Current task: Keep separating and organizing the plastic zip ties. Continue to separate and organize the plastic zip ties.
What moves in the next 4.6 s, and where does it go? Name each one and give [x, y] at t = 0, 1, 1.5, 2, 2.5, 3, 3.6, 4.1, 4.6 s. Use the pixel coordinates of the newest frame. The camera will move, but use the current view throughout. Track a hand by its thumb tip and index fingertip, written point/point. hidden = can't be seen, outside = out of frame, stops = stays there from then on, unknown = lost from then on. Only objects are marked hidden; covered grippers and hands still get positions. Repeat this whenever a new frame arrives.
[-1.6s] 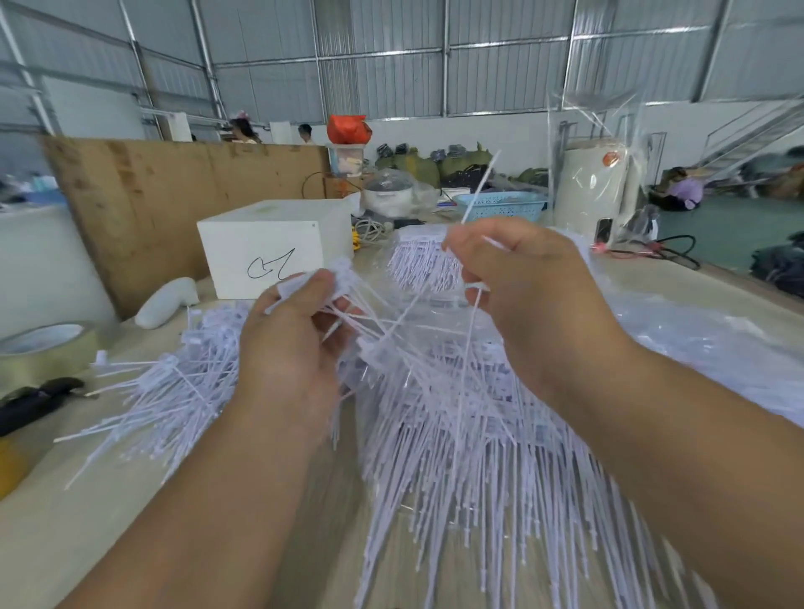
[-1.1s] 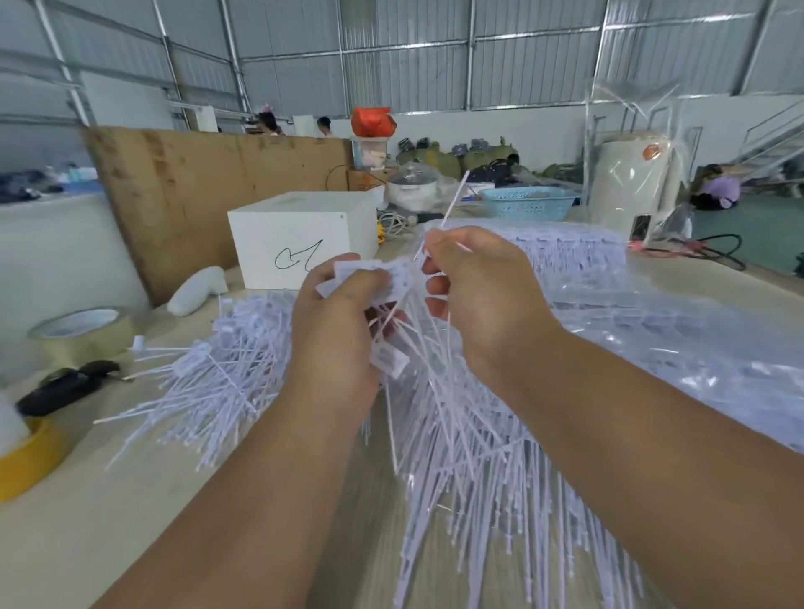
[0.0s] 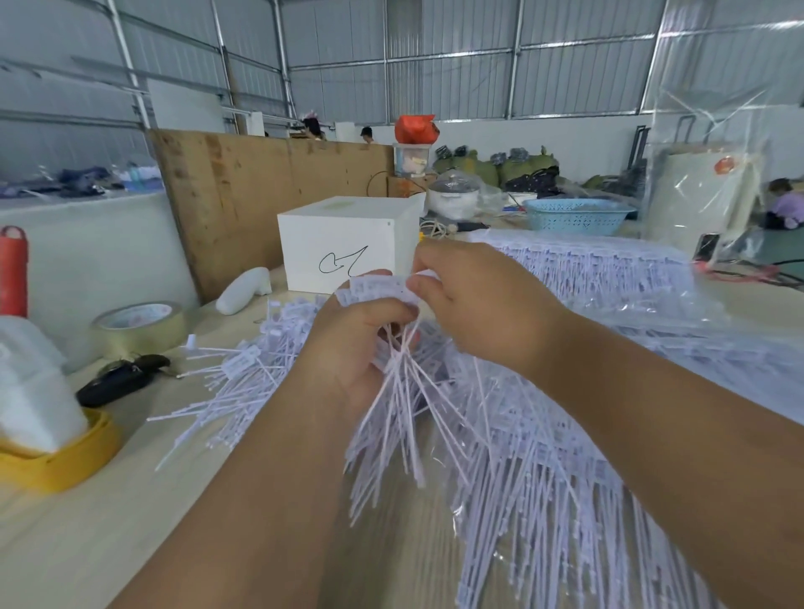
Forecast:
bunch of white zip ties: [400, 364] [397, 375] [390, 385] [389, 406] [391, 425] [391, 425] hidden hidden hidden
strip of white tagged zip ties: hidden hidden hidden hidden hidden hidden [616, 455] [601, 445] [658, 416]
left hand: [413, 317]/[411, 281] [425, 348]/[420, 305] [363, 319]/[342, 294] [358, 307]/[346, 295] [405, 277]/[416, 326] [436, 316]/[423, 315] [528, 424]/[555, 407] [540, 399]/[549, 395] [574, 394]/[582, 394]
right hand: [411, 270]/[420, 279] [426, 261]/[429, 266] [422, 293]/[428, 307] [402, 316]/[406, 336] [402, 257]/[405, 274] [517, 457]/[543, 482] [665, 451]/[589, 413] [643, 436]/[608, 399] [690, 420]/[681, 391]

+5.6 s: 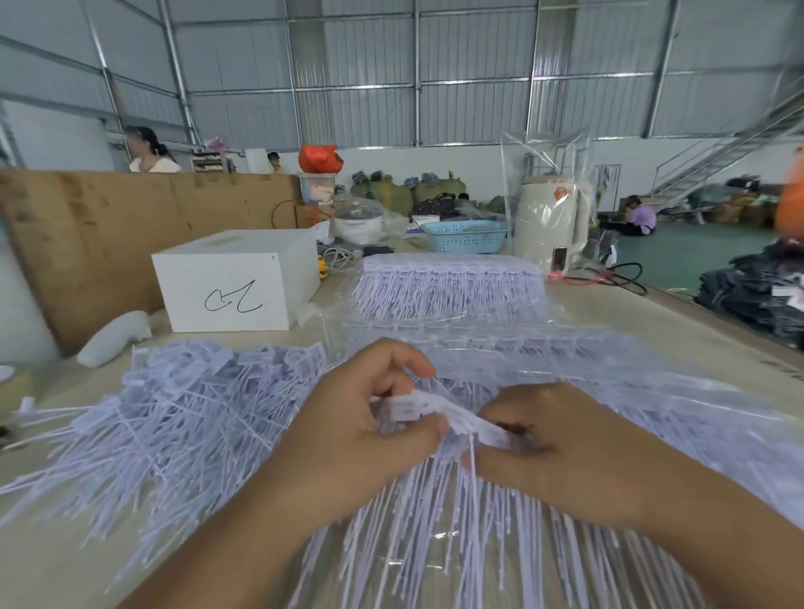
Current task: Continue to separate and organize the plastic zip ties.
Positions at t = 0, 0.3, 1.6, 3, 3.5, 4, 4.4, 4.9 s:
strip of white tagged zip ties: [459, 427] [465, 407] [474, 379] [411, 376] [408, 375] [398, 396] [436, 377] [418, 399]
left hand: [448, 424]/[442, 378] [453, 402]/[443, 351] [510, 399]/[509, 363] [334, 333]/[347, 319] [441, 384]/[449, 356] [433, 389]/[454, 375] [400, 364]/[398, 359] [405, 387]/[415, 371]
right hand: [458, 454]/[499, 456] [462, 432]/[529, 447] [492, 429]/[496, 438] [529, 371]/[517, 354] [448, 390]/[456, 390] [373, 381]/[397, 376] [474, 336]/[512, 341] [423, 386]/[457, 414]

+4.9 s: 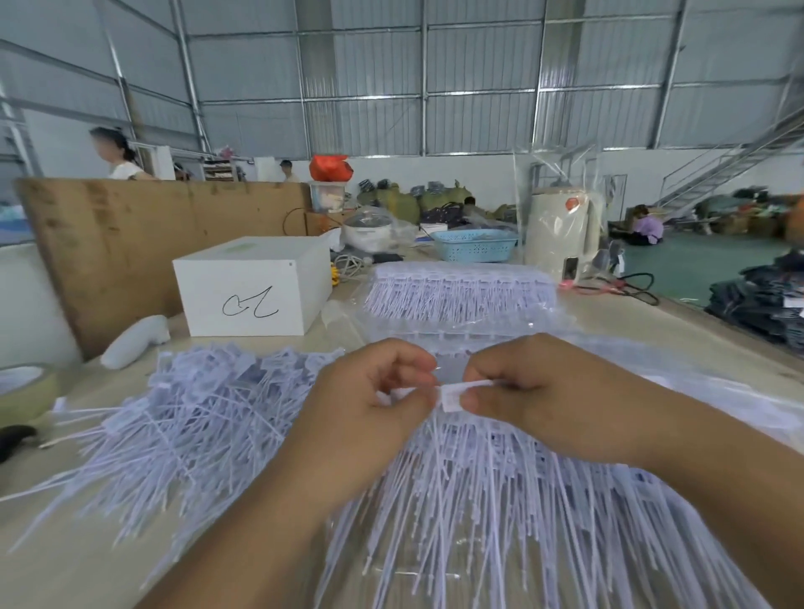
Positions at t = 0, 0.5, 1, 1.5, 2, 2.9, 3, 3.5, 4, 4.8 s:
strip of white tagged zip ties: [447, 404] [458, 418] [463, 420] [465, 439] [466, 435] [464, 410] [458, 398] [427, 409] [450, 409] [440, 399]
left hand: [433, 393]/[444, 377] [457, 372]/[459, 427] [456, 362]/[480, 420] [473, 389]/[470, 406] [464, 376]/[473, 426] [457, 371]/[475, 404] [441, 358]/[469, 390] [420, 366]/[438, 374] [486, 398]/[483, 403] [453, 367]/[452, 373]
right hand: [452, 391]/[487, 420] [472, 399]/[486, 429] [480, 399]/[478, 382] [453, 401]/[439, 364] [459, 405]/[469, 357] [477, 410]/[484, 430] [456, 397]/[472, 418] [490, 363]/[505, 391] [441, 441]/[430, 362] [455, 403]/[452, 379]

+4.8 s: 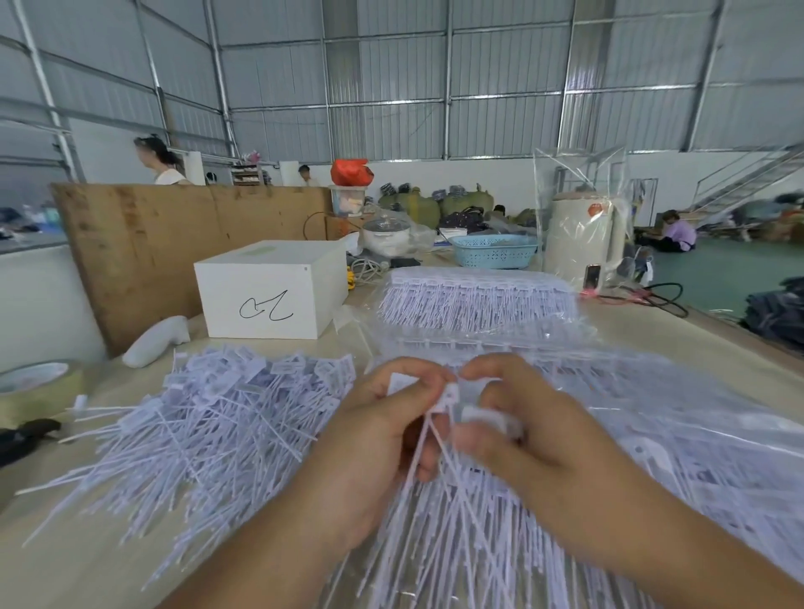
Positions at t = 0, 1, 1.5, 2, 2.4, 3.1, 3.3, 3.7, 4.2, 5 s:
strip of white tagged zip ties: [440, 414] [459, 441] [448, 422] [450, 428] [457, 432] [435, 409] [427, 409] [427, 401] [440, 416] [451, 425]
left hand: [454, 382]/[454, 387] [479, 417]/[476, 421] [462, 385]/[466, 390] [482, 419]/[471, 415] [482, 419]/[474, 418] [449, 367]/[438, 363] [430, 363]/[430, 367] [433, 371]/[419, 373] [456, 386]/[454, 387] [475, 408]/[454, 397]
right hand: [454, 420]/[452, 395] [461, 432]/[501, 465] [452, 414]/[460, 368] [437, 454]/[429, 383] [457, 446]/[508, 460] [439, 390]/[509, 425] [426, 399]/[498, 426] [469, 386]/[491, 416] [445, 425]/[440, 352] [460, 428]/[479, 455]

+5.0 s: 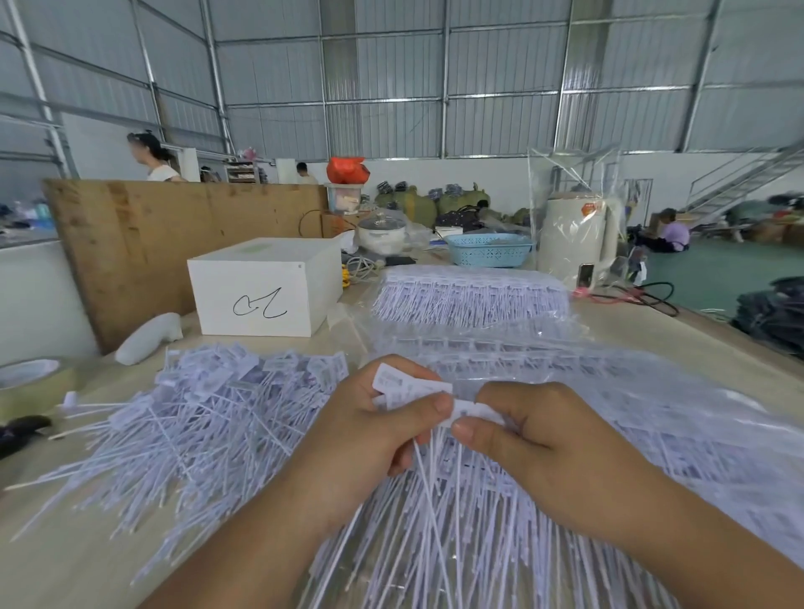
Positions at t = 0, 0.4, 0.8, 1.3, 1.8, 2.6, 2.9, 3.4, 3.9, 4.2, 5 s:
strip of white tagged zip ties: [440, 421] [415, 402] [432, 420] [432, 416] [430, 416] [425, 425] [428, 416] [422, 418] [377, 408] [430, 423] [420, 427]
left hand: [464, 404]/[444, 392] [428, 375]/[423, 368] [437, 381]/[439, 382] [435, 372]/[442, 367] [428, 370]/[436, 362] [461, 388]/[452, 373] [466, 401]/[457, 379] [441, 380]/[430, 365] [385, 355]/[388, 357] [456, 384]/[457, 380] [450, 393]/[432, 382]
right hand: [449, 423]/[467, 450] [530, 318]/[553, 376] [433, 433]/[435, 345] [433, 424]/[446, 328] [450, 418]/[441, 333] [434, 425]/[452, 324] [428, 425]/[442, 323] [443, 414]/[442, 451] [502, 343]/[522, 396] [440, 422]/[452, 404] [439, 434]/[447, 466]

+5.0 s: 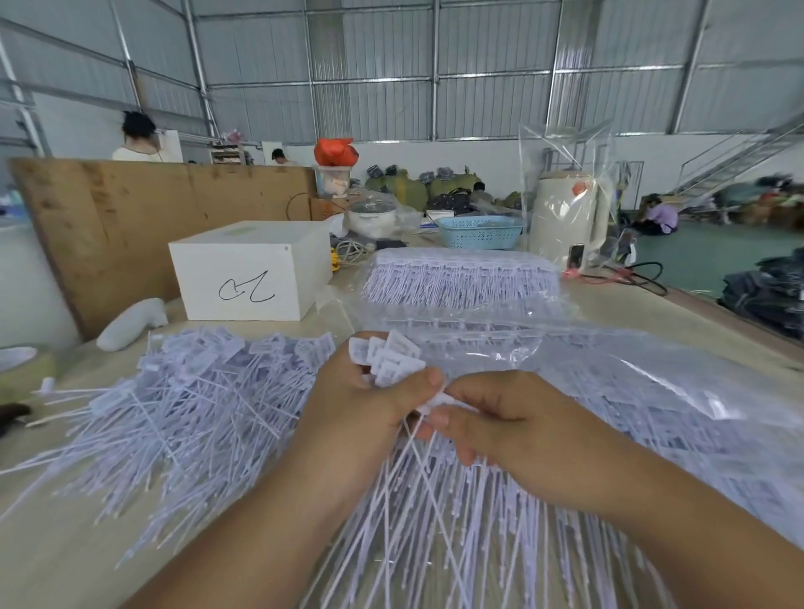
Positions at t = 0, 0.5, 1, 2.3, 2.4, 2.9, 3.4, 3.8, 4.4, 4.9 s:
strip of white tagged zip ties: [408, 404] [347, 393] [409, 398] [424, 385] [420, 384] [421, 380] [425, 376] [405, 371] [419, 373] [413, 405]
left hand: [438, 370]/[420, 360] [366, 338]/[363, 334] [442, 387]/[427, 349] [465, 427]/[438, 303] [461, 416]/[437, 322] [452, 406]/[431, 322] [460, 432]/[444, 310] [428, 384]/[400, 304] [443, 402]/[425, 306] [426, 374]/[373, 294]
right hand: [427, 410]/[435, 443] [478, 328]/[488, 358] [406, 410]/[421, 314] [439, 362]/[434, 359] [428, 368]/[431, 355] [416, 378]/[433, 344] [418, 375]/[439, 347] [412, 376]/[415, 407] [420, 370]/[395, 390] [414, 366]/[397, 393]

